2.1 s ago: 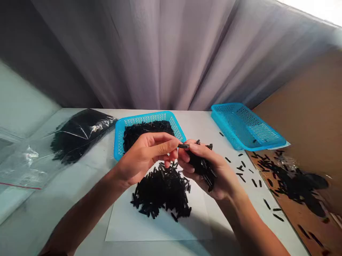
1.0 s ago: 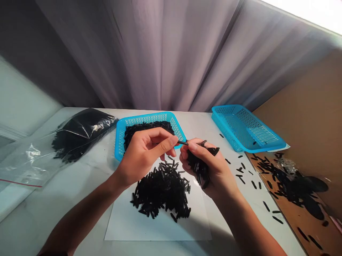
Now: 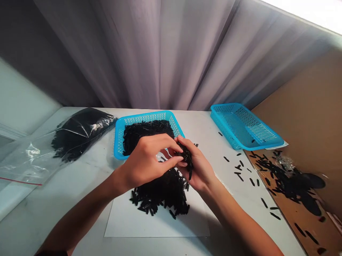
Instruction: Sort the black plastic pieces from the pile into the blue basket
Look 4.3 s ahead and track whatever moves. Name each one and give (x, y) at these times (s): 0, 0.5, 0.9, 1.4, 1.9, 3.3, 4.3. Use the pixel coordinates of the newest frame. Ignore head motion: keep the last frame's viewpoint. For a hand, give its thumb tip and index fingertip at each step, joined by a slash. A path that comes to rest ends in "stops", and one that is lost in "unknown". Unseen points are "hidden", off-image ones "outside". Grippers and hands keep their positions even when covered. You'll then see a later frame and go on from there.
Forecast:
bunch of black plastic pieces: (186, 156) (184, 156) (181, 157) (185, 155) (189, 155) (192, 152) (196, 157)
black plastic piece: hidden hidden hidden (171, 141) (175, 142) (172, 141) (175, 146)
left hand: (182, 156)/(184, 154) (173, 143)/(174, 139) (165, 140)/(169, 144) (168, 140)/(168, 140) (170, 143)/(170, 145) (170, 144)/(167, 141) (174, 147)/(175, 148)
right hand: (178, 134)/(177, 142) (177, 136)/(174, 145) (169, 139)/(169, 146) (176, 137)/(176, 145) (178, 137)/(179, 147) (175, 142)/(173, 141) (182, 143)/(180, 148)

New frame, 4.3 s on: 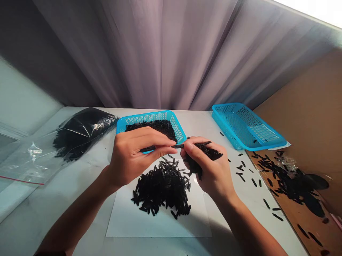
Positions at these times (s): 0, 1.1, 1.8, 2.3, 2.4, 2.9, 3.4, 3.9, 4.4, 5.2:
bunch of black plastic pieces: (199, 157) (193, 156) (189, 156) (187, 160) (186, 164) (185, 162) (201, 157) (205, 161) (207, 161) (182, 163)
right hand: (185, 143)/(183, 148) (180, 141)/(180, 150) (165, 159)/(169, 154) (163, 167)/(166, 160) (165, 170)/(166, 164) (165, 168)/(164, 164) (175, 155)/(176, 154) (178, 155)/(178, 156) (177, 155)/(180, 154) (166, 171)/(163, 166)

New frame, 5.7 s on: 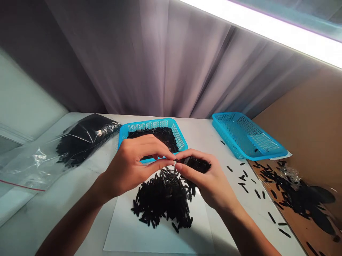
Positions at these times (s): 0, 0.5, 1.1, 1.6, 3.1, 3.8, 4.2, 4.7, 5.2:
bunch of black plastic pieces: (196, 166) (207, 168) (211, 170) (199, 166) (204, 165) (204, 165) (203, 166) (196, 167) (203, 166)
left hand: (174, 161)/(175, 161) (176, 163)/(171, 160) (172, 160)/(174, 157) (170, 157)/(178, 148) (172, 158)/(174, 154) (171, 156)/(175, 157) (173, 156)/(176, 154) (169, 150)/(177, 143) (174, 153)/(177, 154)
right hand: (173, 164)/(173, 162) (182, 160)/(183, 164) (186, 161)/(186, 164) (175, 166)/(176, 163) (180, 156)/(179, 157) (182, 159)/(181, 157) (183, 157)/(182, 160) (174, 168)/(175, 169) (185, 160)/(185, 162)

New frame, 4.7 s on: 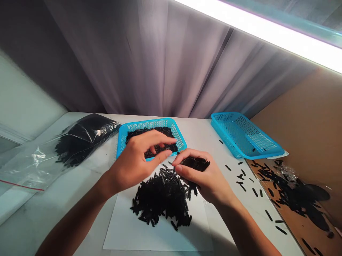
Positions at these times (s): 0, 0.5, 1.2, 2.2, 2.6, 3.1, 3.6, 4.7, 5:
bunch of black plastic pieces: (195, 165) (202, 164) (200, 163) (210, 166) (211, 167) (206, 166) (208, 164) stops
left hand: (169, 149)/(176, 142) (173, 152)/(176, 153) (173, 152)/(175, 156) (176, 155)/(177, 157) (177, 157)/(177, 157) (160, 134)/(162, 119) (178, 156)/(179, 151) (174, 153)/(176, 155) (176, 155)/(179, 155)
right hand: (173, 166)/(175, 168) (184, 159)/(184, 160) (182, 155)/(183, 157) (182, 160)/(184, 159) (186, 159)/(185, 161) (178, 162)/(182, 164) (184, 156)/(186, 159) (185, 154)/(185, 158) (182, 155)/(182, 156)

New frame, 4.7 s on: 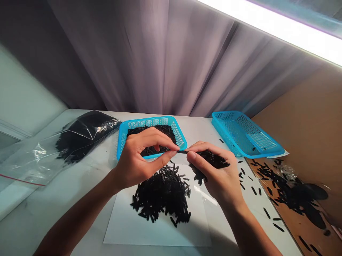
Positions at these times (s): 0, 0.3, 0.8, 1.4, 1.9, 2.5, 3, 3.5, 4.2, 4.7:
bunch of black plastic pieces: (209, 162) (207, 161) (190, 156) (184, 153) (195, 154) (203, 157) (196, 155) (187, 157) (197, 155) (202, 158)
left hand: (175, 151)/(177, 152) (177, 152)/(180, 153) (176, 156)/(177, 154) (167, 146)/(167, 145) (167, 147)/(166, 141) (173, 152)/(171, 141) (157, 129)/(160, 122) (174, 152)/(177, 152) (172, 146)/(173, 145) (173, 148)/(174, 148)
right hand: (186, 152)/(186, 155) (183, 153)/(182, 154) (171, 156)/(172, 152) (166, 150)/(166, 145) (175, 148)/(174, 148) (179, 150)/(178, 149) (182, 142)/(178, 139) (174, 147)/(165, 141) (177, 149)/(179, 149) (179, 151)/(181, 150)

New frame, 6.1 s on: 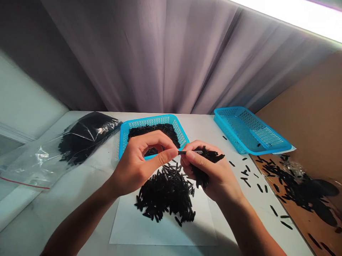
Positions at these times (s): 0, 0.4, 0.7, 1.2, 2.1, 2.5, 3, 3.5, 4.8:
bunch of black plastic pieces: (204, 164) (200, 161) (188, 162) (188, 160) (199, 157) (204, 159) (204, 159) (200, 161) (192, 157)
left hand: (176, 149)/(174, 158) (165, 134)/(165, 141) (174, 154)/(181, 146) (174, 144)/(175, 145) (179, 145)/(176, 145) (177, 144)/(178, 144) (177, 143)/(180, 145) (174, 141)/(171, 145) (176, 142)/(178, 139)
right hand: (185, 150)/(184, 156) (184, 145)/(181, 151) (175, 149)/(172, 157) (174, 146)/(173, 150) (183, 144)/(181, 147) (186, 144)/(185, 148) (187, 145)/(186, 152) (185, 143)/(181, 148) (179, 141)/(180, 151)

